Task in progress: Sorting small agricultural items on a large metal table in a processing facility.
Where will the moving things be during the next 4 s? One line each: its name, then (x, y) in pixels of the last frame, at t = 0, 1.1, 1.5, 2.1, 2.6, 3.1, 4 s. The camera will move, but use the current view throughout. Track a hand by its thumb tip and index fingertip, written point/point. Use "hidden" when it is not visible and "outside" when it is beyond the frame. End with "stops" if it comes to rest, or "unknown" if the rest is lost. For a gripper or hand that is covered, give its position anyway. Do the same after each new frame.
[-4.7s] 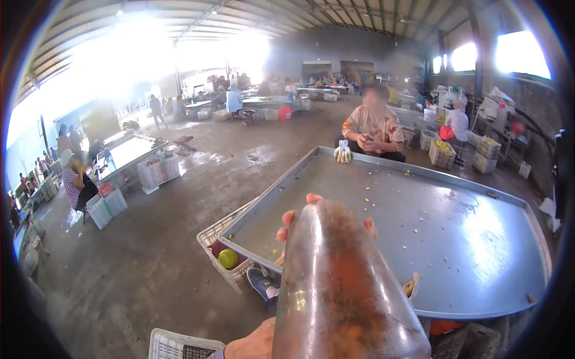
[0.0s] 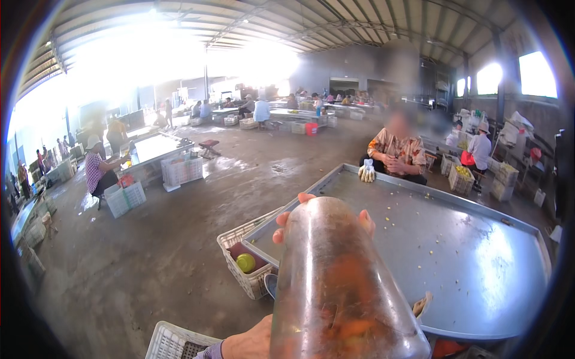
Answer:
clear bottle of tea: (340, 285) (306, 295) (304, 287) (310, 293) (324, 298) (335, 290) (337, 291)
light blue bottle lid: hidden (326, 352) outside (285, 283) (303, 289) (311, 275) (316, 272)
right hand: (367, 205)/(297, 198) (356, 268)/(333, 266) (350, 274)/(332, 272) (344, 283)/(324, 282) (348, 284)/(328, 282) (359, 283)/(338, 279) (363, 287)/(346, 281)

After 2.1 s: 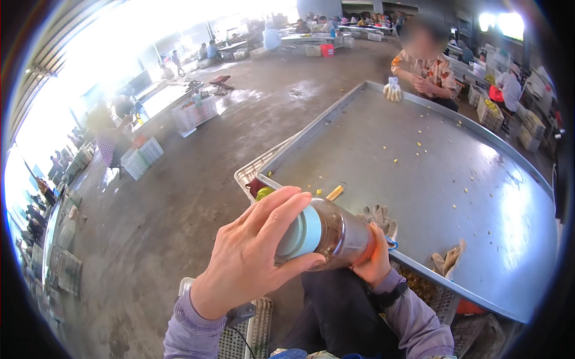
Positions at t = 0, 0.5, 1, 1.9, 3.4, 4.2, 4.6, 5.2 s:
clear bottle of tea: (334, 236) (352, 242) (364, 231) (367, 230) (371, 244) (298, 146) (298, 164) (296, 162)
light blue bottle lid: (298, 232) (317, 242) (316, 232) (326, 224) (339, 233) (288, 123) (294, 137) (291, 134)
left hand: (314, 261)/(302, 196) (321, 267)/(338, 205) (337, 257)/(348, 191) (348, 243)/(327, 191) (356, 256)/(350, 206) (296, 135)/(282, 111) (301, 144)/(289, 127) (233, 222)/(221, 203)
right hand: (374, 224)/(351, 222) (380, 225)/(356, 221) (392, 223)/(367, 217) (396, 228)/(376, 218) (391, 228)/(370, 216) (334, 258)/(324, 250) (334, 264)/(324, 254) (330, 263)/(320, 255)

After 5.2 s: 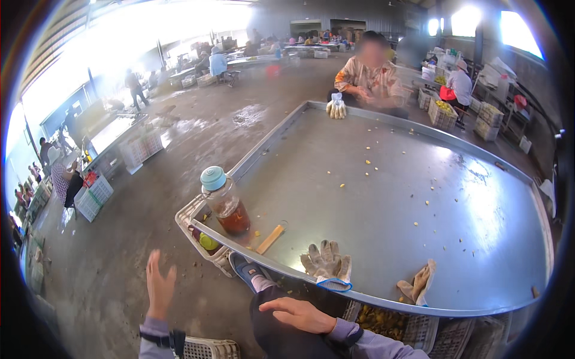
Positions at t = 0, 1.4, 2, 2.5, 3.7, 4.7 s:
left hand: (174, 273)/(159, 254) outside outside outside stops
right hand: (277, 315)/(265, 306) (241, 321)/(236, 315) (227, 323)/(224, 316) (235, 318)/(230, 314) stops

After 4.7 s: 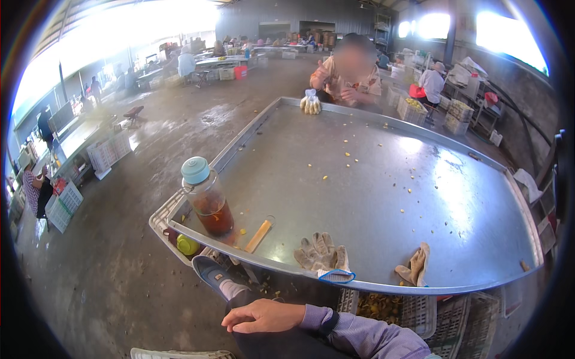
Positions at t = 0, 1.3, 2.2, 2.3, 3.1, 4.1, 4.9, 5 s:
right hand: (237, 330)/(225, 325) (238, 330)/(225, 324) (239, 330)/(226, 324) (239, 330)/(226, 325) (240, 330)/(227, 324) (248, 324)/(237, 320) (253, 322)/(241, 316) (255, 322)/(241, 317)

